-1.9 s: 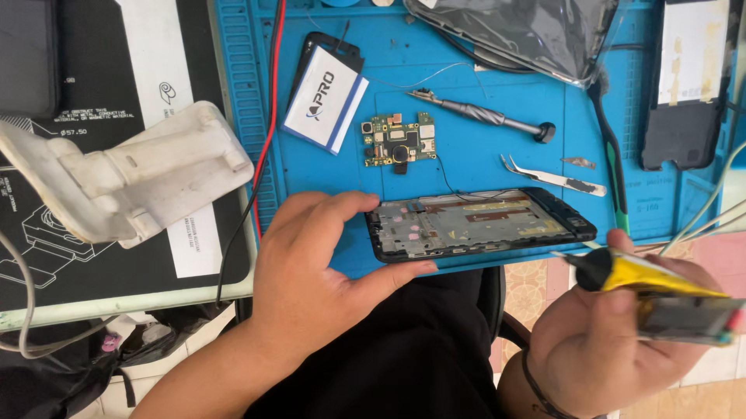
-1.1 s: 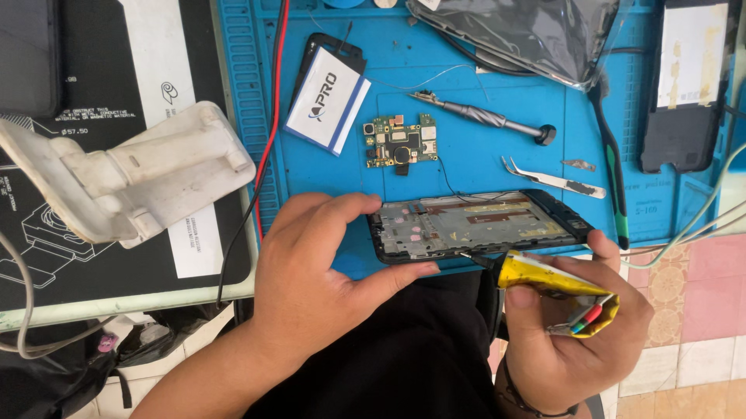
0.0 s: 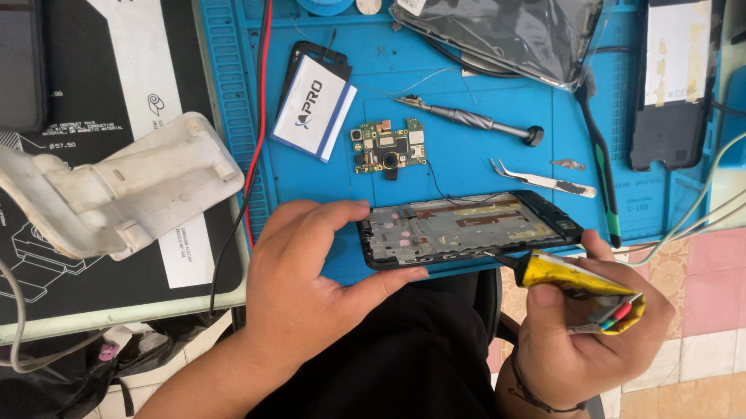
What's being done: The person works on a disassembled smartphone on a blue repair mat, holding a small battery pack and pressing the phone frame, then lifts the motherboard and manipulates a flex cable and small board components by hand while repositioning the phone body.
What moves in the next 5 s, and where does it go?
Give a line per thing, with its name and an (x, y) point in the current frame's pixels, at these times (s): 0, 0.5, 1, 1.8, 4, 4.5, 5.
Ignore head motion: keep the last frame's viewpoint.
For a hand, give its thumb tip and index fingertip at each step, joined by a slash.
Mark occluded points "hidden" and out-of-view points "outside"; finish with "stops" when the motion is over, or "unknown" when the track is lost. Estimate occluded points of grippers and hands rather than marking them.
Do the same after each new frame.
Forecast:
disassembled smartphone frame: (469, 229) (453, 236) (384, 269) (300, 272) (316, 278) stops
yellow glue tube: (579, 287) (562, 300) (450, 358) (359, 363) (541, 337) (543, 334) (410, 311)
left hand: (414, 277)/(358, 210) (396, 284)/(337, 214) (319, 331)/(247, 250) (220, 347)/(132, 249) outside outside outside
right hand: (543, 283)/(595, 276) (529, 286)/(586, 282) (417, 347)/(488, 331) (321, 352)/(397, 337) (569, 299)/(586, 254) (521, 338)/(530, 273) (369, 369)/(385, 295)

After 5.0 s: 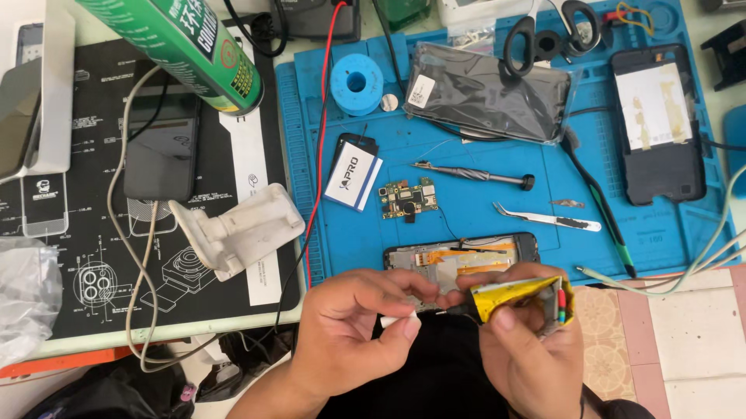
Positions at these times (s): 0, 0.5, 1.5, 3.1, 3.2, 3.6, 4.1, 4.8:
yellow glue tube: (519, 299) (511, 290) (490, 306) (220, 149) stops
small white glue cap: (393, 320) (393, 317) hidden (188, 182) stops
left hand: (414, 330)/(406, 315) (413, 325)/(405, 311) (441, 330)/(438, 318) (168, 142)/(132, 123) unknown
right hand: (503, 313)/(507, 275) (497, 304)/(495, 265) (473, 319)/(483, 281) (629, 223)/(632, 201) (661, 214)/(668, 193) (659, 199)/(671, 180) (679, 180)/(694, 161) (585, 200)/(593, 179)

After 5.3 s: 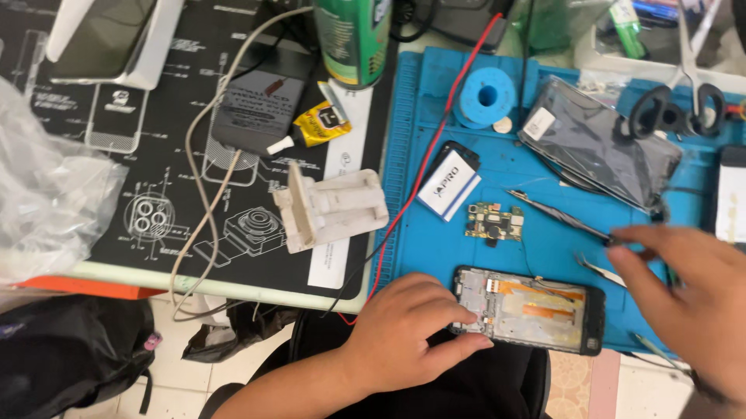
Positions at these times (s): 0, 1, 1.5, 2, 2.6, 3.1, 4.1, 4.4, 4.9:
left hand: (483, 346)/(466, 323) (476, 359)/(465, 315) (473, 357)/(463, 304) (459, 353)/(449, 308) (468, 366)/(464, 343) (451, 346)/(437, 314) (486, 368)/(477, 326) (484, 368)/(481, 332) (484, 367)/(483, 332)
right hand: (614, 252)/(625, 232) (673, 333)/(685, 309) (565, 306)/(566, 287) (539, 320)/(550, 310) (508, 392)/(524, 381) (541, 393)/(535, 361) (526, 362)/(520, 341) stops

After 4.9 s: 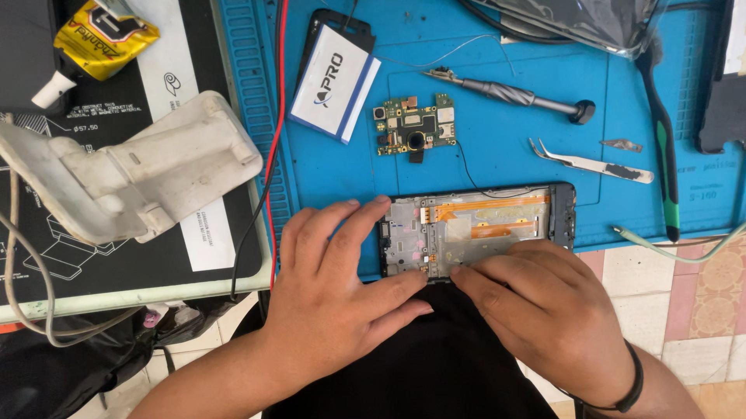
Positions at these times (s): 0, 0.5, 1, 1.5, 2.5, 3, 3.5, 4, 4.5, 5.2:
left hand: (425, 315)/(417, 277) (424, 311)/(415, 275) (419, 299)/(415, 275) (418, 304)/(402, 266) (402, 286)/(391, 227) (417, 261)/(406, 194) (419, 263)/(412, 194) (414, 270)/(412, 209) (404, 272)/(396, 215) (378, 283)/(407, 272)
right hand: (474, 296)/(459, 274) (470, 294)/(457, 272) (462, 298)/(439, 275) (464, 299)/(440, 274) (484, 297)/(480, 271) (519, 303)/(528, 276) (533, 298)/(543, 276) (546, 278)/(560, 258) (526, 272)/(547, 245) (520, 271)/(532, 240)

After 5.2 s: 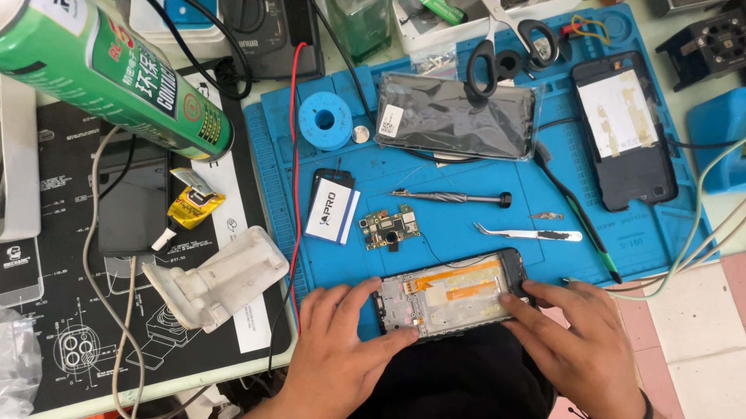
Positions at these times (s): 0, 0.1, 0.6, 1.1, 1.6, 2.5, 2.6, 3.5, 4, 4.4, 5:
disassembled smartphone frame: (451, 296) (451, 295) (454, 295) (458, 289) (439, 291) (426, 292) (424, 291) (431, 285) (433, 280) (436, 277) (440, 271)
left hand: (389, 351)/(411, 337) (390, 350)/(411, 337) (399, 348)/(413, 332) (409, 330)/(412, 309) (423, 327)/(419, 304) (424, 326)/(417, 303) (424, 325)/(417, 302) (420, 324)/(414, 300) (421, 319)/(413, 296) (420, 318)/(411, 291) (414, 310)/(404, 286)
right hand: (511, 327)/(509, 297) (511, 327)/(509, 297) (519, 330)/(514, 295) (526, 312)/(528, 278) (468, 309)/(456, 289) (440, 317)/(432, 302) (444, 320)/(431, 303) (454, 326)/(427, 305) (440, 313)/(417, 303) (443, 312)/(425, 303) (438, 300)/(418, 293)

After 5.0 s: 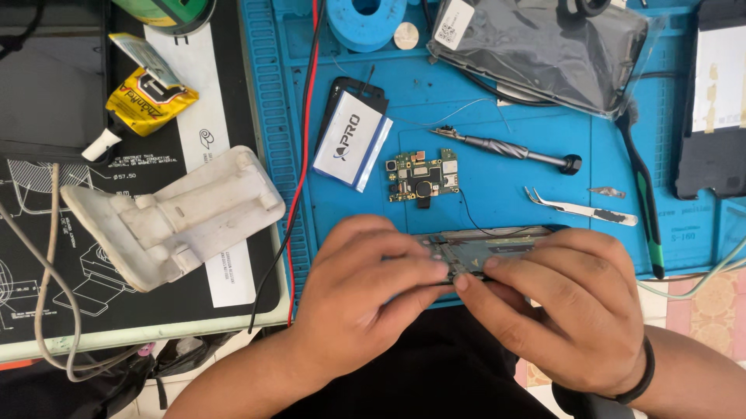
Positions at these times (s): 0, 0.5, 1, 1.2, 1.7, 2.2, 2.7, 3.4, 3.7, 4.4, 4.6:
left hand: (442, 293)/(441, 267) (439, 294)/(441, 281) (442, 288)/(439, 276) (442, 289)/(439, 276) (444, 292)/(440, 275) (442, 295)/(436, 278) (436, 298)/(467, 291) (442, 300)/(455, 284) (437, 299)/(428, 266) (431, 300)/(429, 281) (431, 300)/(427, 284)
right hand: (476, 287)/(459, 280) (488, 303)/(473, 279) (499, 290)/(497, 275) (504, 290)/(500, 274) (502, 298)/(507, 278) (510, 294)/(519, 283) (498, 306)/(502, 294) (494, 310)/(501, 295) (496, 302)/(501, 289) (493, 307)/(500, 300) (502, 306)/(505, 298)

